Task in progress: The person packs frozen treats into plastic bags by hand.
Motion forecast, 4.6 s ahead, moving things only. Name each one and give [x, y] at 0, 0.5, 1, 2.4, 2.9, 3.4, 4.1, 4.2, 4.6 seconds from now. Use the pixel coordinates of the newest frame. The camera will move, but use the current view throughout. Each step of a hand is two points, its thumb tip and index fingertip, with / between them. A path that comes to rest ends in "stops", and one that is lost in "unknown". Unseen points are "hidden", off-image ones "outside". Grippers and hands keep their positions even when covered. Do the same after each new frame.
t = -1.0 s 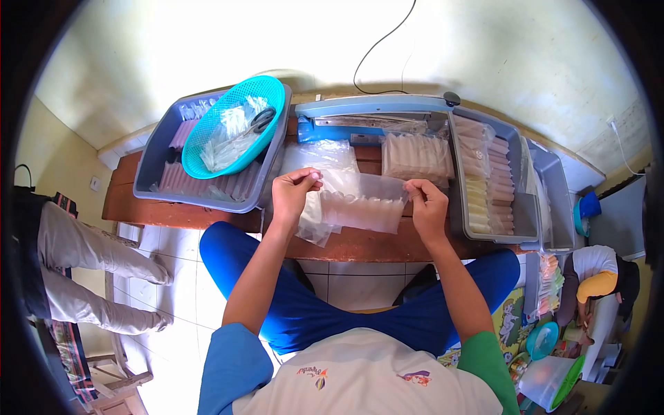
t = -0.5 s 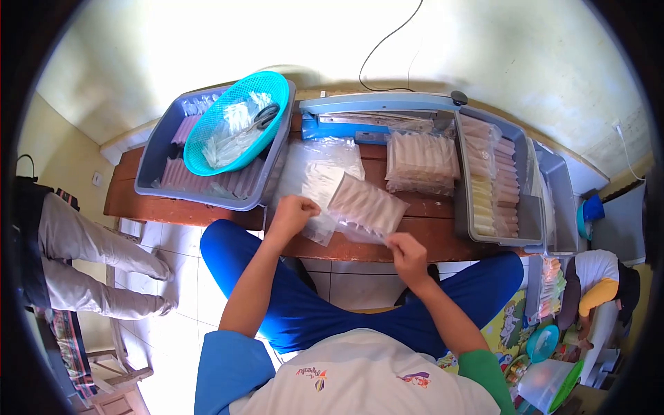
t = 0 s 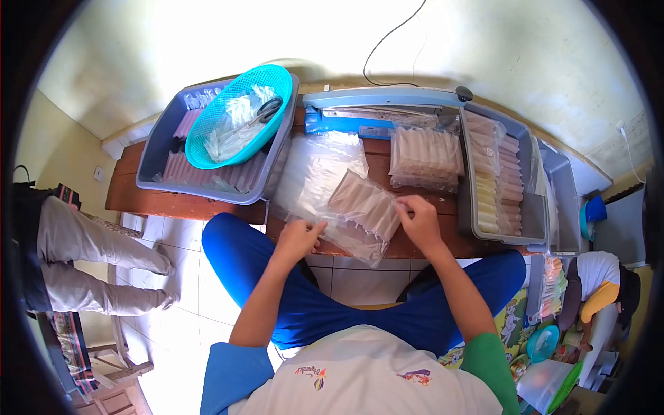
clear bag of pinkish frozen treats: [363, 211] [365, 211] [373, 217] [357, 225] [356, 224] [372, 196] [384, 191] [381, 191] [376, 195]
left hand: [323, 224]/[316, 233] [324, 216]/[319, 222] [334, 182]/[325, 182] [319, 214]/[310, 216] [316, 213]/[314, 213] [332, 193]/[329, 191] [349, 180]/[343, 179] [349, 181]/[344, 180] [353, 185]/[350, 181]
right hand: [397, 209]/[399, 203] [400, 209]/[405, 203] [402, 237]/[406, 235] [375, 186]/[379, 178] [367, 185]/[372, 184] [416, 186]/[413, 186] [425, 193]/[427, 187] [422, 195]/[424, 185] [407, 188]/[409, 181]

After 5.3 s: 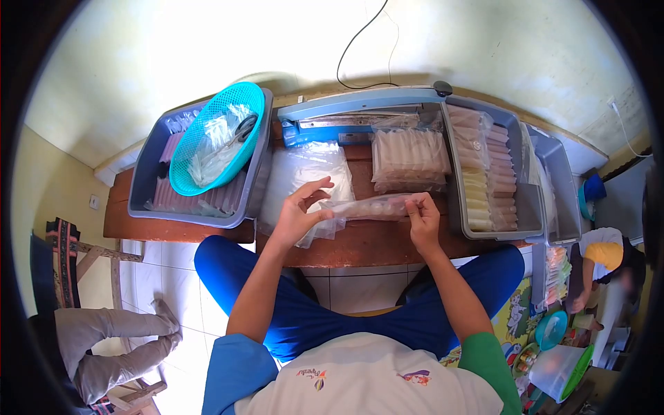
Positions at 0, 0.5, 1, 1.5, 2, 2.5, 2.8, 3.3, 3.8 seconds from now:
clear bag of pinkish frozen treats: [368, 209] [371, 215] [356, 227] [365, 226] stops
left hand: [331, 211]/[329, 179] [331, 197]/[337, 201] [322, 190]/[326, 200] [350, 164]/[344, 150] [402, 141]/[402, 129] [408, 141]/[400, 130] [410, 142]/[394, 136] [410, 141]/[390, 137] [403, 137]/[375, 131]
right hand: [408, 201]/[405, 204] [415, 190]/[413, 192] [388, 193]/[386, 196] [419, 169]/[420, 163] [415, 136]/[421, 129] [410, 127]/[421, 137] [411, 127]/[421, 137] [415, 134]/[421, 135] [418, 129]/[431, 129]

